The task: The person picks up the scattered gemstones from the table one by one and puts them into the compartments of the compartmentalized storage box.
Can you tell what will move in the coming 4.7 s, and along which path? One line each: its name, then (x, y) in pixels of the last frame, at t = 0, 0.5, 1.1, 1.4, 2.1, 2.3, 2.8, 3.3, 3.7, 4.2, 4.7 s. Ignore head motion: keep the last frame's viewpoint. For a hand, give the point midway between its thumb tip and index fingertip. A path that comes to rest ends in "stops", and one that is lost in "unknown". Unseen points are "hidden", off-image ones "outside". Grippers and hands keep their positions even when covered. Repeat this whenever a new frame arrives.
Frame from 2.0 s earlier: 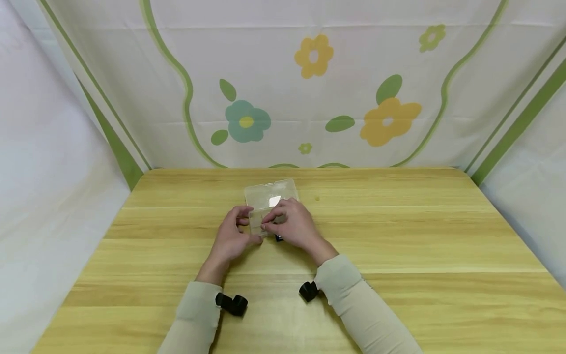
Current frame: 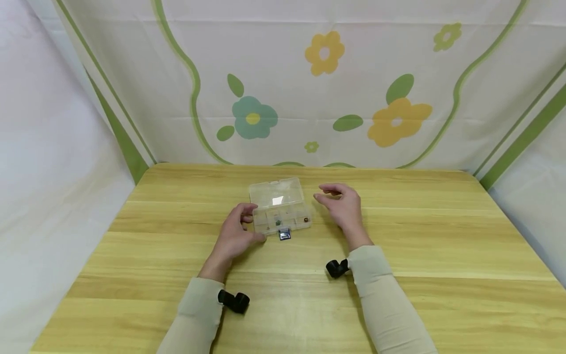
small dark gemstone: (319, 201) (319, 201) (319, 200) (319, 200) (318, 198) (319, 195) (313, 195) (297, 199) (284, 203) (267, 213) (263, 217)
right hand: (318, 192) (325, 194) (322, 198) (322, 199) (321, 195) (322, 193) (316, 193) (299, 198) (285, 202) (267, 213) (262, 217)

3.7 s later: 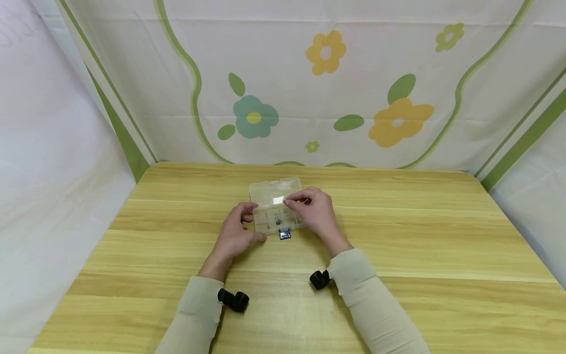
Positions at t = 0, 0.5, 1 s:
small dark gemstone: (285, 203) (268, 212) (263, 216)
right hand: (285, 202) (268, 212) (262, 216)

